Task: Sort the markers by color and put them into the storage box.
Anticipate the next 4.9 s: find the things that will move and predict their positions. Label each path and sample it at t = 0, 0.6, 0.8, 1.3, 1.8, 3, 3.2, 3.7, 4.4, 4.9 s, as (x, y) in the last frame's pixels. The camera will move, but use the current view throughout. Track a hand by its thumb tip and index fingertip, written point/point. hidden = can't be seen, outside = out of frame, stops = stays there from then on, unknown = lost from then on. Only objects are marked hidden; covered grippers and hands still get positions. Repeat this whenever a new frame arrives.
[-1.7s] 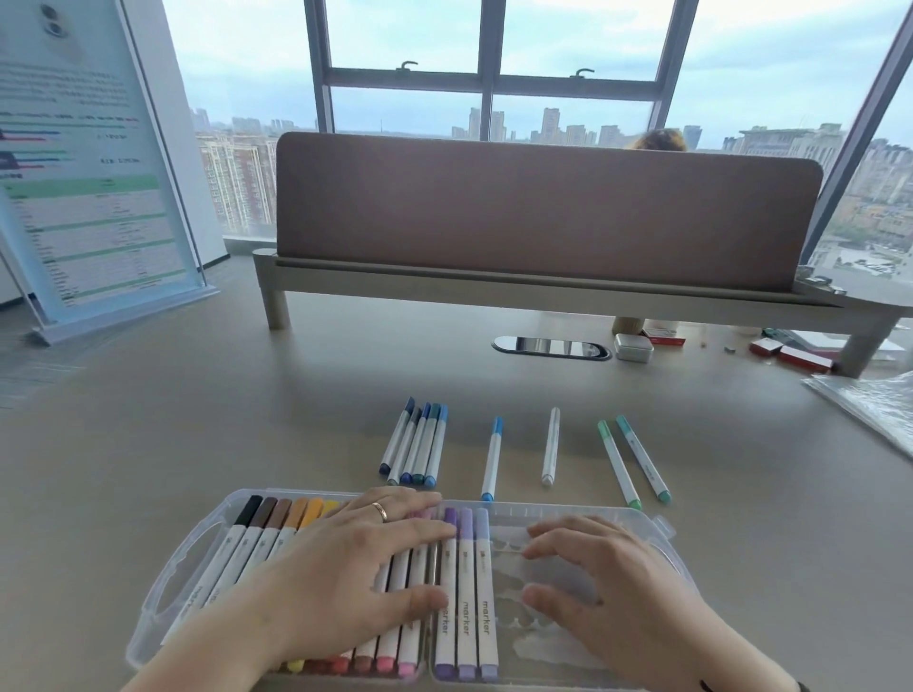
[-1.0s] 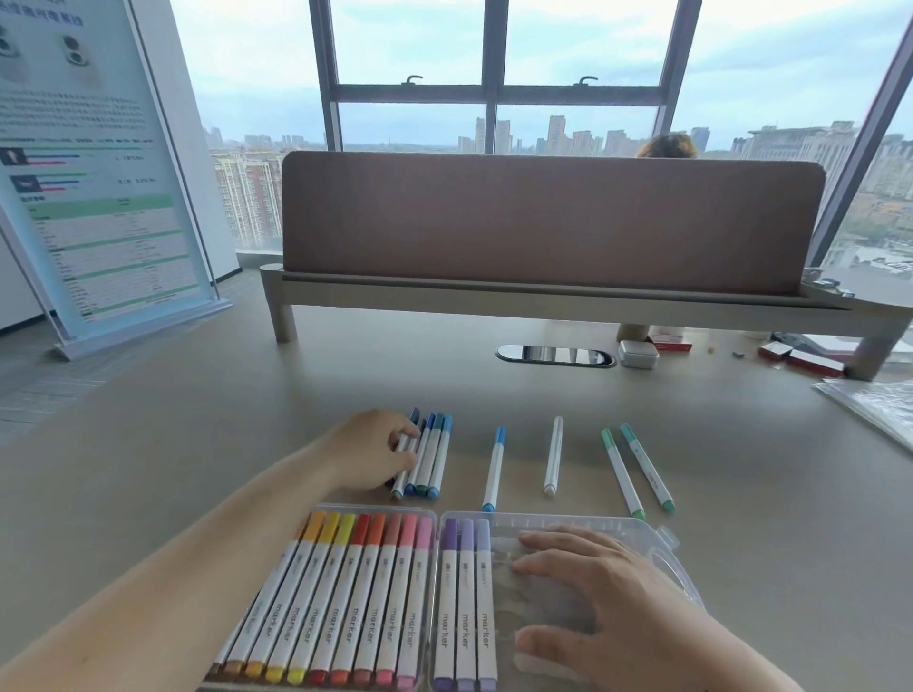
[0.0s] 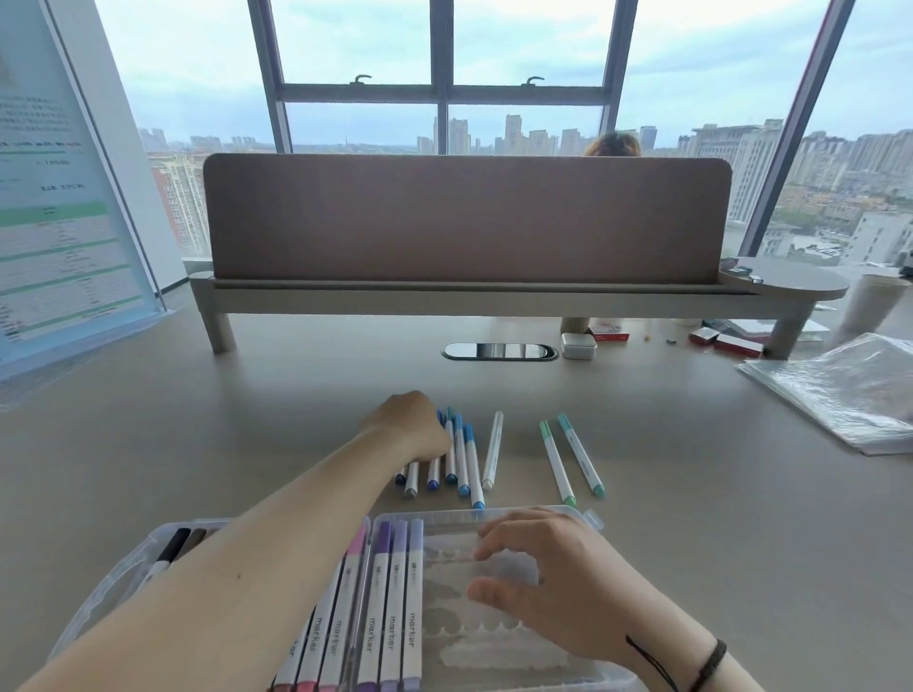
royal blue marker: (434, 459) (439, 449) (409, 495) (413, 518) (430, 521) (452, 540) (447, 554) (446, 579) (455, 592) (447, 598)
navy blue marker: (401, 474) (401, 474) (401, 474) (401, 474) (401, 474) (351, 492) (372, 502) (387, 506) (391, 515) (387, 516)
left hand: (428, 436)/(423, 438) (439, 436)/(436, 456) (419, 489)/(419, 498) (414, 522)/(422, 511) (373, 449)/(377, 467) (380, 479)/(393, 478) (429, 500)/(419, 495) (446, 521)/(430, 496) (453, 519)/(433, 506) (451, 536)/(435, 501)
right hand: (462, 588)/(471, 551) (466, 579)/(474, 548) (457, 578)/(464, 547) (452, 570)/(461, 553) (460, 572)/(474, 558) (476, 567)/(486, 564) (467, 596)/(486, 594) (450, 635)/(485, 628) (444, 621)/(469, 619) (436, 623)/(437, 551)

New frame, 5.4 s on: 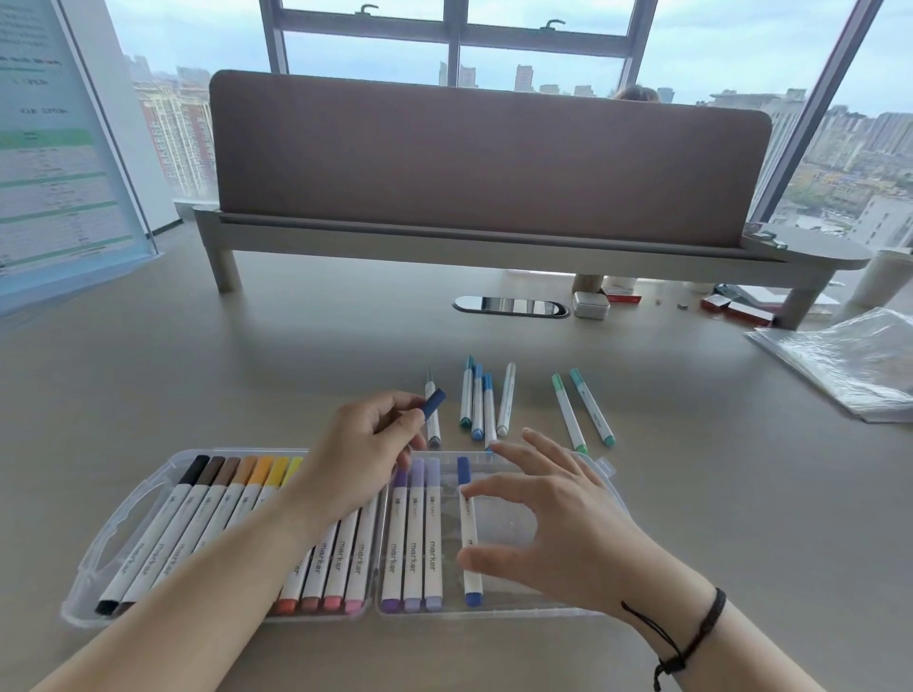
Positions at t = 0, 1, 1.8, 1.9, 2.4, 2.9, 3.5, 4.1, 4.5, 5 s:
navy blue marker: (409, 427) (453, 516) (442, 528) stops
bright cyan-blue marker: (489, 411) (489, 411) (489, 411) (489, 411) (489, 411) (489, 411) (490, 415) (498, 403) (513, 458) (474, 522)
left hand: (416, 413)/(436, 407) (462, 466)/(465, 422) (469, 517)/(433, 434) (468, 519)/(431, 443) (467, 522)/(430, 450) (455, 517)/(427, 457) (446, 517)/(425, 458) (437, 511)/(417, 452) stops
right hand: (453, 556)/(454, 478) (474, 540)/(474, 468) (442, 560)/(447, 463) (438, 563)/(444, 465) (438, 564)/(444, 466) (497, 440)/(493, 428) (503, 403)/(503, 404) (486, 409)/(499, 408) (501, 458)/(510, 439) (462, 520)/(483, 482)

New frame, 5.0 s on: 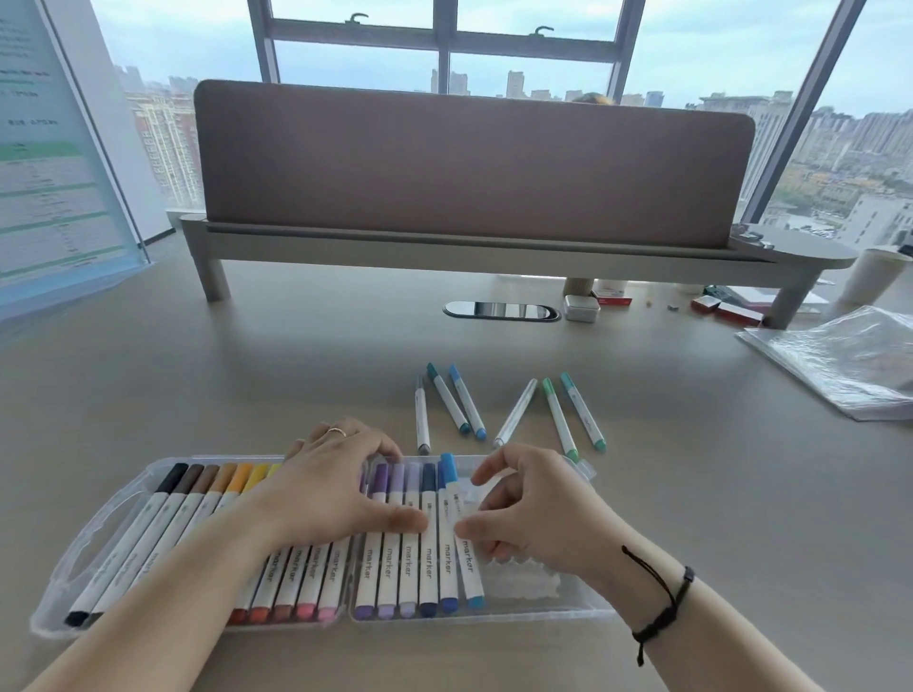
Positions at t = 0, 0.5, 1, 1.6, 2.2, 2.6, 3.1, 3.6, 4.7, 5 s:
light blue marker: (468, 402) (468, 402) (468, 402) (468, 402) (466, 398) (470, 399) (455, 526) stops
bright cyan-blue marker: (462, 531) (466, 534) (465, 537) (439, 534) stops
left hand: (432, 523)/(406, 459) (431, 524)/(407, 458) (432, 524)/(406, 458) (406, 518)/(387, 455) (420, 486)/(404, 446) (420, 486)/(404, 446) (422, 490)/(403, 449) (425, 503)/(405, 454) (432, 510)/(407, 449) (437, 518)/(408, 449)
right hand: (450, 530)/(471, 490) (455, 541)/(463, 482) (450, 587)/(434, 483) (422, 584)/(414, 481) (470, 391)/(473, 392) (468, 382)/(472, 372) (445, 499)/(459, 506) (456, 534)/(463, 483) (439, 581)/(432, 479) (441, 578)/(435, 477)

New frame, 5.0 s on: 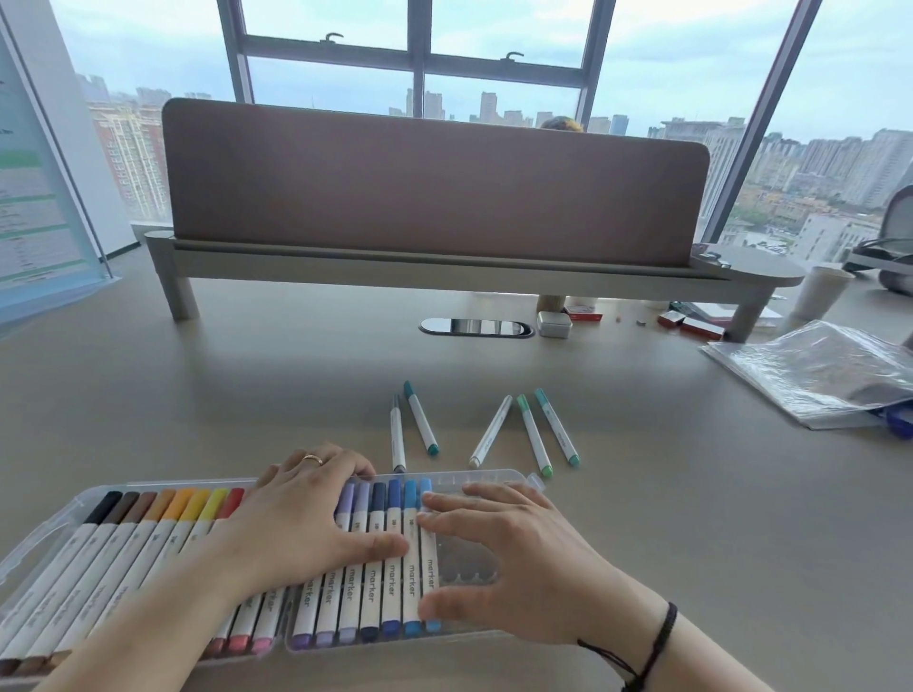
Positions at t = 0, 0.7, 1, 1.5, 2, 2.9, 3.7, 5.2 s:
dark teal marker: (421, 418) (421, 418) (421, 418) (422, 410) (470, 495) (448, 549) stops
mint turquoise marker: (556, 427) (556, 427) (556, 427) (556, 427) (556, 427) (556, 427) (556, 427) (484, 506)
right hand: (417, 605)/(411, 500) (563, 419)/(564, 425) (500, 406)/(508, 413) (426, 408)/(436, 408) (467, 488)/(466, 456) (443, 541)/(448, 516) (433, 578)/(426, 511) (468, 491)/(477, 479)

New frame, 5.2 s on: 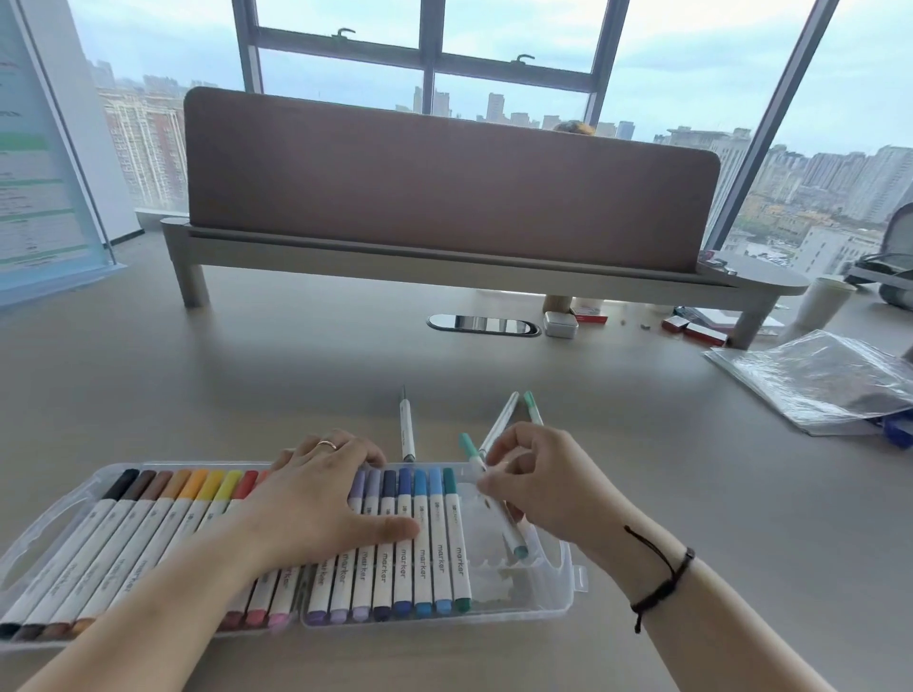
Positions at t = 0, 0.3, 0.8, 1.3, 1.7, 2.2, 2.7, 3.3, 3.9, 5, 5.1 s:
light green marker: (534, 410) (534, 410) (534, 410) (534, 410) (534, 410) (546, 428) (521, 483) (499, 534) (499, 537) (484, 537) (484, 537)
mint turquoise marker: (494, 495) (474, 535) (475, 538) (476, 539) (479, 538) (471, 537) stops
right hand: (478, 480)/(487, 470) (460, 515)/(474, 521) (467, 545)/(470, 496) (463, 583)/(450, 497) (465, 553)/(457, 498) (536, 423)/(553, 435) (497, 473)/(518, 469) (470, 519)/(493, 521) (483, 584)/(466, 474) (455, 418)/(474, 425) (424, 400)/(450, 413)

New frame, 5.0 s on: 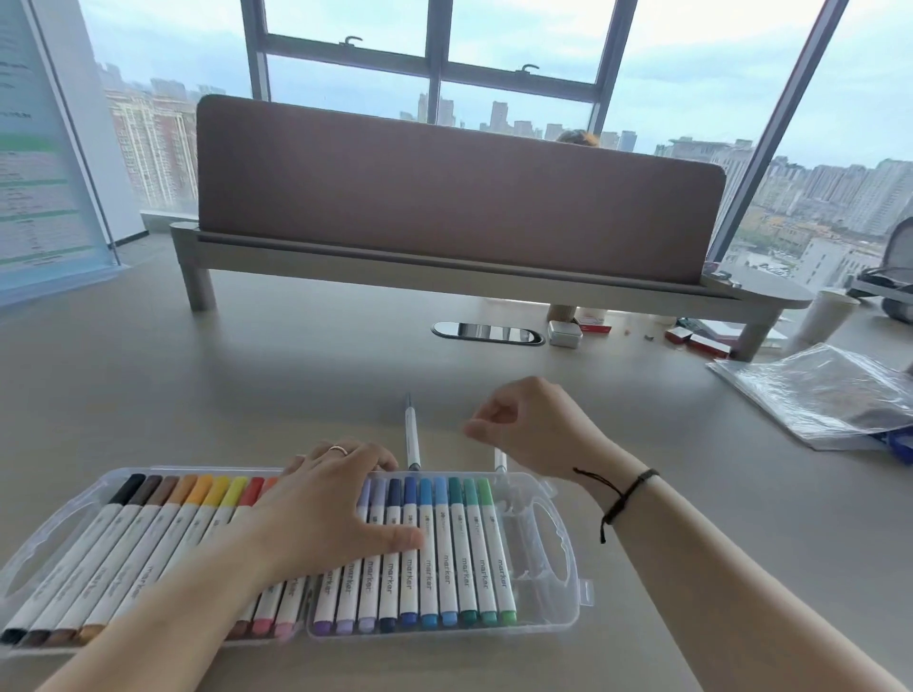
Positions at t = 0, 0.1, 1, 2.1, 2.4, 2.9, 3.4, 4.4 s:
gray marker: (411, 431) (411, 431) (522, 516) (518, 551) (516, 553) (484, 537) stops
white marker: (499, 458) (499, 458) (499, 458) (499, 458) (499, 458) (499, 458) (496, 430) (545, 494)
clear plastic marker storage box: (317, 556) (317, 556) (317, 556) (317, 556) (317, 556) (299, 546) (283, 532) (284, 532)
left hand: (428, 533)/(402, 463) (428, 533)/(404, 463) (429, 533)/(401, 464) (430, 537)/(401, 466) (430, 535)/(402, 465) (404, 514)/(393, 449) (394, 500)/(384, 440) (406, 496)/(390, 444)
right hand: (461, 428)/(480, 435) (430, 409)/(456, 422) (513, 497)/(519, 500) (508, 573)/(493, 497) (511, 578)/(493, 501) (487, 573)/(470, 494) (496, 415)/(521, 428) (529, 466)/(513, 464)

